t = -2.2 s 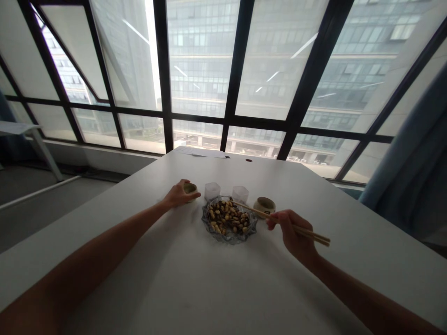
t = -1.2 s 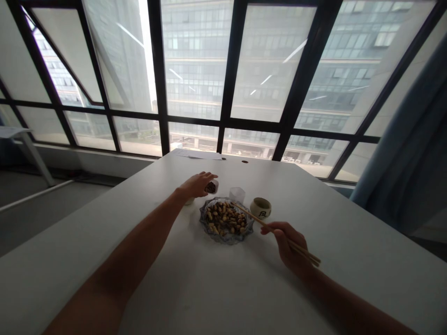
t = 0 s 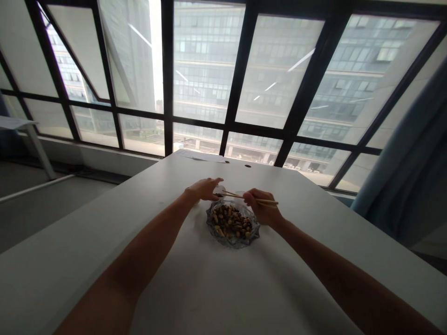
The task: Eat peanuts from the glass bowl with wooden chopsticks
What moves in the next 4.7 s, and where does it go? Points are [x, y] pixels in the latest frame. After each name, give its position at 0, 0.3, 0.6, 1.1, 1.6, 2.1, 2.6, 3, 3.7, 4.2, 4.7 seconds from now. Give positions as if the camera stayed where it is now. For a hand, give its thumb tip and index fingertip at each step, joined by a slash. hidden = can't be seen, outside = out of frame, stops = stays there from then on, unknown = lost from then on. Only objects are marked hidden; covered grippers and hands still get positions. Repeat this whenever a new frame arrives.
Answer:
pair of wooden chopsticks: [250, 198] [263, 201] [266, 210] [261, 209] [264, 210] [267, 214] [266, 214] [271, 207] [270, 207] [270, 208] [269, 211]
right hand: [245, 193]/[245, 201] [258, 191]/[258, 204] [259, 196]/[261, 212] [251, 200]/[255, 214] [250, 206]/[256, 215] [257, 204]/[260, 219] [253, 208]/[259, 222] [261, 195]/[263, 210] [258, 196]/[264, 211] [257, 199]/[262, 205] [260, 203]/[257, 204]

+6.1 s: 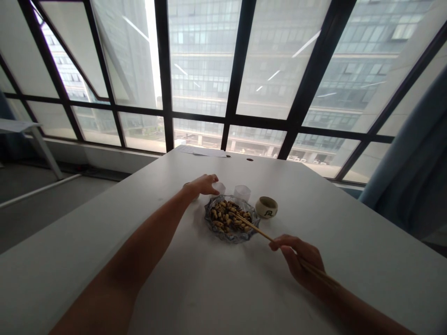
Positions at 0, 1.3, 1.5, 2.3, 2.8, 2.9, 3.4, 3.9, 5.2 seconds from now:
pair of wooden chopsticks: [285, 248] [287, 238] [288, 239] [286, 238] [286, 238] [286, 237] [282, 236] [281, 232] [281, 232]
small beige ceramic cup: [187, 186] [187, 186] [187, 186] [187, 186] [187, 186] [187, 186] [187, 186] [187, 186] [196, 195]
left hand: [217, 194]/[217, 181] [216, 193]/[223, 178] [218, 195]/[222, 179] [217, 192]/[219, 181] [216, 193]/[218, 182] [216, 193]/[218, 182] [217, 194]/[217, 182] [206, 184]/[200, 178] [196, 203]/[196, 186]
right hand: [282, 245]/[276, 246] [286, 230]/[279, 237] [286, 231]/[279, 236] [285, 230]/[279, 236] [285, 230]/[279, 236] [284, 230]/[278, 236] [282, 229]/[276, 236] [283, 226]/[277, 232] [284, 225]/[278, 232]

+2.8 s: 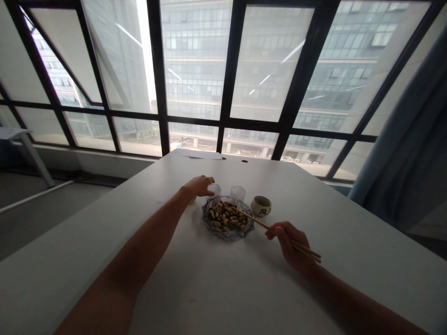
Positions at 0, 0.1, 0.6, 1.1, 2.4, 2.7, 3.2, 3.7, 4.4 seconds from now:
left hand: [213, 195]/[214, 184] [213, 195]/[214, 184] [213, 195]/[213, 184] [203, 186]/[197, 181] [194, 206]/[193, 188] [194, 206]/[194, 188] [194, 206]/[194, 188] [194, 207]/[193, 187] [192, 198]/[181, 186]

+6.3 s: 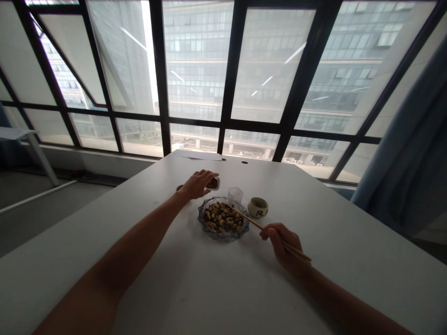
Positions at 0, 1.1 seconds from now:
pair of wooden chopsticks: [271, 234] [265, 201]
small translucent plastic cup: [213, 182] [212, 192]
right hand: [270, 228]/[266, 234] [255, 183]/[261, 206]

